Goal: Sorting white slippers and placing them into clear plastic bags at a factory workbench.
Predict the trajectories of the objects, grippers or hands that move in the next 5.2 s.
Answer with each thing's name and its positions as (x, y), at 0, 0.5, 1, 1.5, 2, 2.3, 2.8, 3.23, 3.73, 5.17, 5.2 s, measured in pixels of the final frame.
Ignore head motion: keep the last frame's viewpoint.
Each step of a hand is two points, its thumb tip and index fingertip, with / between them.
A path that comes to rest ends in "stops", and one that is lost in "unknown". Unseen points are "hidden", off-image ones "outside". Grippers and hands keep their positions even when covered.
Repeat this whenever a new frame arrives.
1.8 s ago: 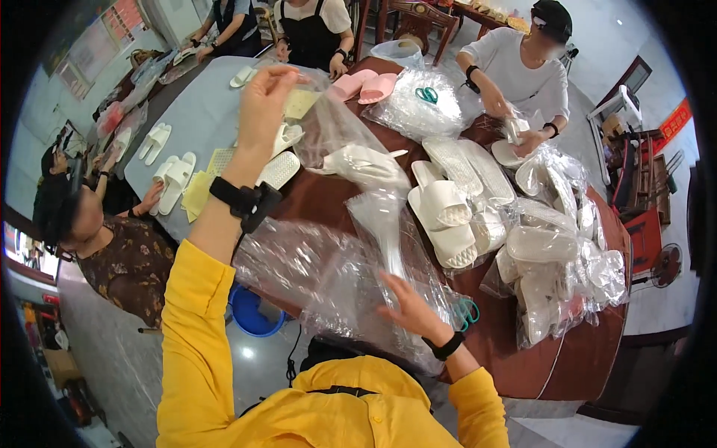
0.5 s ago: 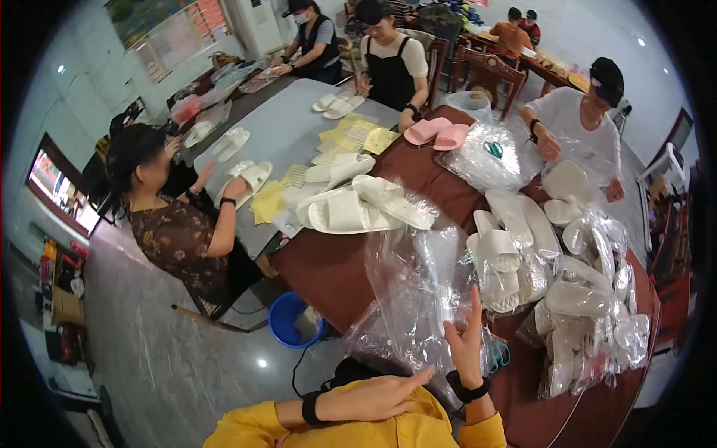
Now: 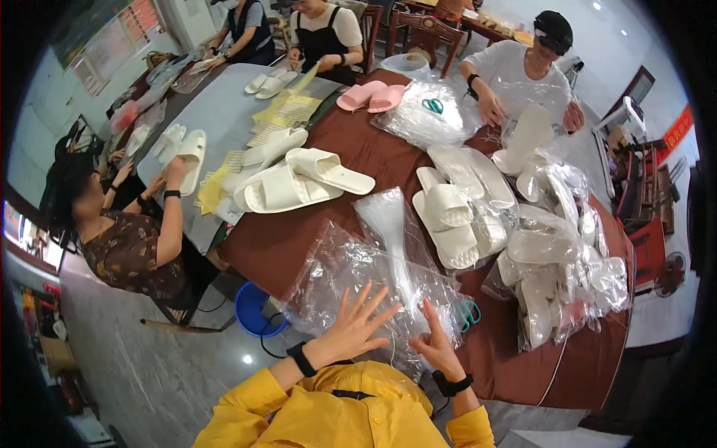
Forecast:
bagged bundle of white plastic ties: (398, 263) (398, 263) (414, 253) (414, 248) (401, 261) (401, 261) (401, 261) (401, 261) (408, 245) (396, 266) (396, 266)
clear plastic bag: (364, 286) (356, 298) (373, 309) (373, 309) (373, 309) (373, 309) (373, 309) (387, 300) (328, 280) stops
clear plastic bag: (473, 176) (473, 176) (473, 176) (473, 176) (473, 176) (473, 176) (473, 176) (473, 176) (473, 176) (457, 260) (448, 252)
white slipper: (456, 171) (456, 171) (456, 171) (456, 171) (456, 171) (456, 171) (456, 171) (456, 171) (456, 171) (418, 261) (408, 253)
left hand: (387, 342)/(398, 307) (392, 351)/(398, 316) (393, 368)/(415, 334) (404, 356)/(415, 323) (416, 343)/(416, 315) (387, 333)/(385, 284) (347, 334)/(374, 325) (344, 342)/(370, 320) (372, 301)/(382, 276) (406, 311)/(408, 271) (409, 309)/(409, 271)
right hand: (412, 342)/(429, 300) (442, 355)/(461, 327) (486, 300)/(482, 275) (482, 290)/(472, 267) (450, 344)/(454, 319) (444, 346)/(456, 316) (417, 374)/(402, 360) (419, 376)/(414, 353) (454, 314)/(456, 293) (474, 271)/(459, 252) (453, 282)/(433, 246)

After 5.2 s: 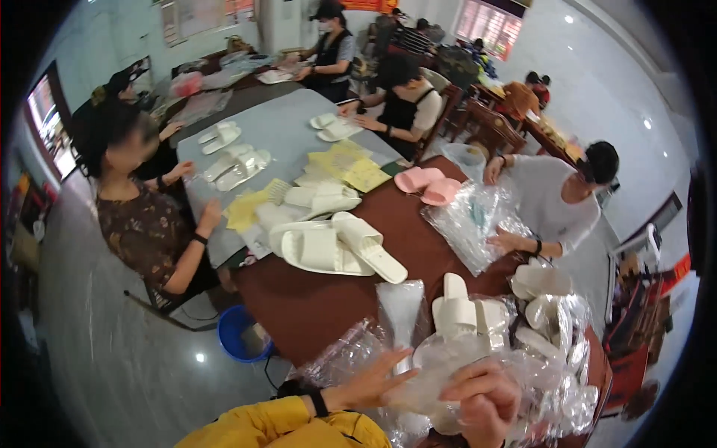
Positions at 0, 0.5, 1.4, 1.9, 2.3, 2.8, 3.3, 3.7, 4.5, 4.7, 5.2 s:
clear plastic bag: (459, 370) (364, 292) (377, 298) (349, 226) (340, 232) (382, 337) (388, 350) (473, 414) (407, 392) (377, 390) (374, 393)
white slipper: (439, 375) (346, 304) (368, 315) (320, 216) (301, 224) (306, 259) stops
white slipper: hidden (383, 284) (391, 272) (384, 233) (355, 229) (345, 247) stops
left hand: (398, 395)/(412, 365) (347, 343)/(357, 335) (349, 359)/(360, 338) (327, 276)/(348, 277) (298, 256)/(309, 240) (371, 386)/(387, 365) (361, 403)/(382, 382) (325, 344)/(333, 321) (355, 302)/(374, 280) (388, 332)/(421, 304) (315, 402)/(352, 392)
right hand: (468, 408)/(461, 377) (445, 361)/(449, 342) (386, 350)/(385, 342) (409, 273)/(405, 279) (398, 245)/(401, 244) (437, 336)/(442, 319) (419, 345)/(437, 304) (511, 396)/(546, 354) (419, 422)/(419, 398) (400, 426)/(379, 409) (415, 425)/(439, 403)

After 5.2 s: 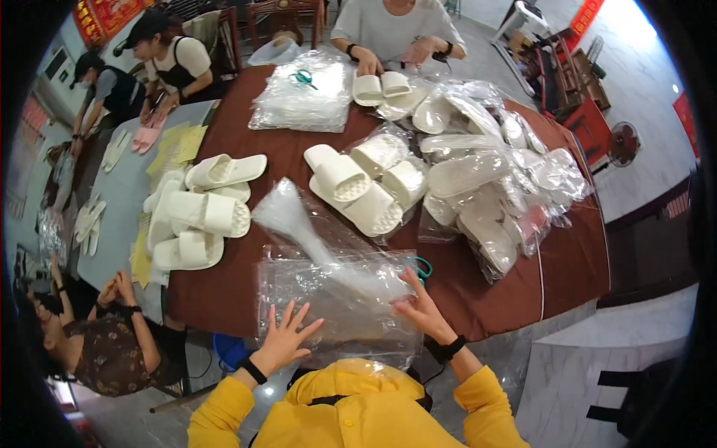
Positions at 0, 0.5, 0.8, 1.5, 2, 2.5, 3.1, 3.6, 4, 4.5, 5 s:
bagged bundle of white plastic ties: (325, 252) (326, 239) (315, 226) (333, 245) stops
green-handled scissors: (420, 268) (420, 268) (420, 268) (420, 268) (420, 268) (443, 283) (467, 296) stops
white slipper: (336, 172) (336, 172) (336, 172) (336, 172) (336, 172) (336, 172) (327, 180) (309, 200) (318, 227) (288, 278) (298, 297)
white slipper: (364, 207) (364, 207) (364, 207) (364, 207) (364, 207) (364, 207) (364, 207) (358, 209) (363, 214) (370, 278) (342, 284)
left hand: (308, 354)/(322, 321) (322, 356)/(333, 329) (347, 342)/(347, 309) (330, 357)/(341, 323) (286, 332)/(318, 324) (299, 278)/(303, 255) (340, 197)/(336, 153) (318, 185)/(341, 165) (291, 233)/(292, 219) (354, 324)/(354, 291) (285, 305)/(268, 281)
right hand: (400, 308)/(403, 272) (422, 279)/(403, 259) (399, 242)/(378, 218) (397, 349)/(376, 332) (407, 327)/(403, 319) (452, 290)/(457, 282) (438, 286)/(442, 271) (354, 245)/(350, 227) (344, 168)/(341, 169) (355, 215)/(345, 193) (374, 308)/(377, 285)

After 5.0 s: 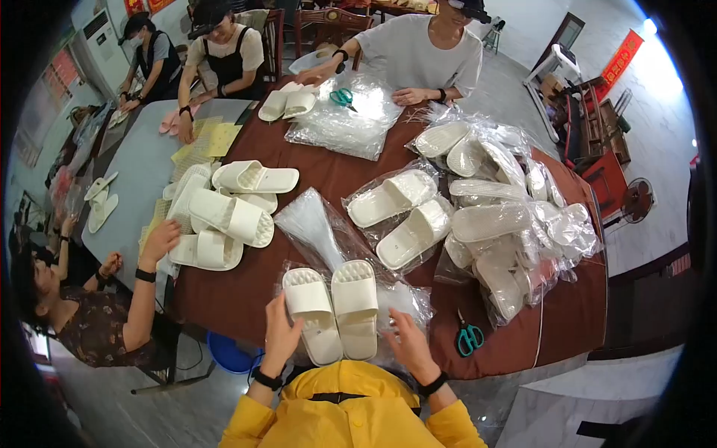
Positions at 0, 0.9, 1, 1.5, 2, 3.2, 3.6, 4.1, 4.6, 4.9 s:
white slipper: (311, 314) (277, 282) (286, 277) (232, 250) (225, 285) stops
white slipper: (355, 308) (246, 280) (253, 278) (199, 255) (193, 251) (193, 251) (193, 251) hidden hidden hidden
clear plastic bag: (400, 215) (404, 216) (409, 215) (401, 208) (336, 253) (331, 264) (274, 231) (233, 212) (349, 312) (338, 322)
white slipper: (390, 197) (393, 201) (398, 199) (392, 190) (328, 225) (344, 269) (299, 223) (275, 201) stops
white slipper: (412, 233) (409, 239) (415, 236) (410, 225) (341, 276) hidden (290, 251) (243, 259) stops
left hand: (296, 318)/(284, 293) (281, 316)/(280, 299) (294, 319)/(293, 301) (238, 295)/(240, 281) (315, 328)/(311, 316) (284, 267)/(288, 265) (205, 238)/(208, 220) (251, 375)/(251, 371) (342, 343)/(347, 320) (349, 390)/(348, 359)
right hand: (382, 335)/(389, 313) (424, 221)/(436, 203) (430, 215)/(439, 202) (423, 217)/(429, 198) (406, 261)/(398, 233) (304, 215)/(272, 211) (265, 154)/(257, 155) (373, 270)/(314, 268) (402, 332)/(374, 336) (410, 316)/(381, 317)

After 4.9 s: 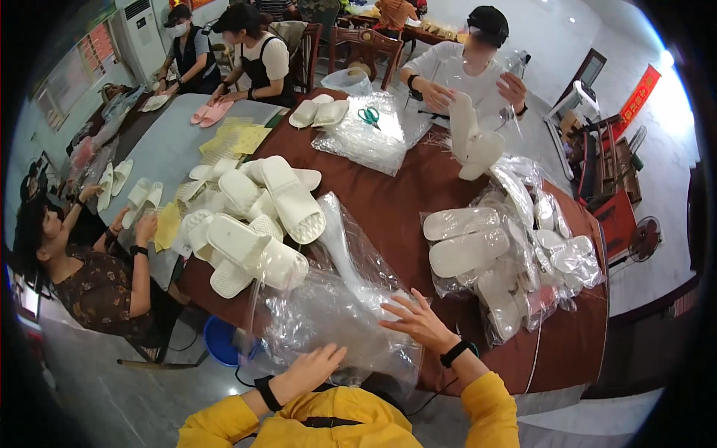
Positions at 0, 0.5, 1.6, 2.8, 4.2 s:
clear plastic bag: (465, 239) (465, 239) (465, 239) (460, 230) (346, 268)
white slipper: (462, 223) (462, 223) (462, 223) (450, 220) (336, 267)
white slipper: (468, 253) (468, 253) (468, 253) (464, 237) (370, 281)
left hand: (338, 389)/(341, 360) (348, 387)/(356, 352) (310, 375)/(316, 343) (330, 339)/(341, 324) (293, 290)/(287, 288)
right hand: (406, 325)/(378, 321) (402, 309)/(403, 276) (385, 389)/(373, 365) (463, 259)/(470, 255) (373, 312)/(399, 284)

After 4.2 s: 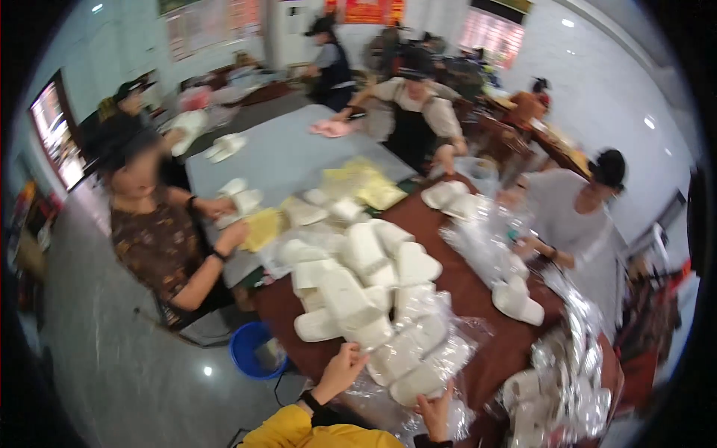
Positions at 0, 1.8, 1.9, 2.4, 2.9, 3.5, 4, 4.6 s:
bagged bundle of white plastic ties: (436, 359) (436, 359) (436, 359) (436, 359) (436, 359) (436, 359) (450, 348) (429, 363)
clear plastic bag: (426, 358) (408, 397) (408, 401) (402, 411) (412, 413) (404, 417) (410, 409) (410, 409)
white slipper: (408, 348) (375, 283) stops
white slipper: (431, 372) (412, 291) stops
left hand: (366, 357)/(358, 351) outside (404, 437)/(421, 427) (370, 431)/(386, 407) (336, 420)/(335, 406) (366, 447)/(403, 426) (367, 444)/(406, 425) (360, 445)/(399, 425)
right hand: (419, 399)/(451, 382) (470, 409)/(464, 385) (461, 417)/(452, 396) (448, 429)/(444, 406) (459, 423)/(456, 401) (467, 423)/(477, 396) (501, 380)/(495, 365) outside/(395, 439)

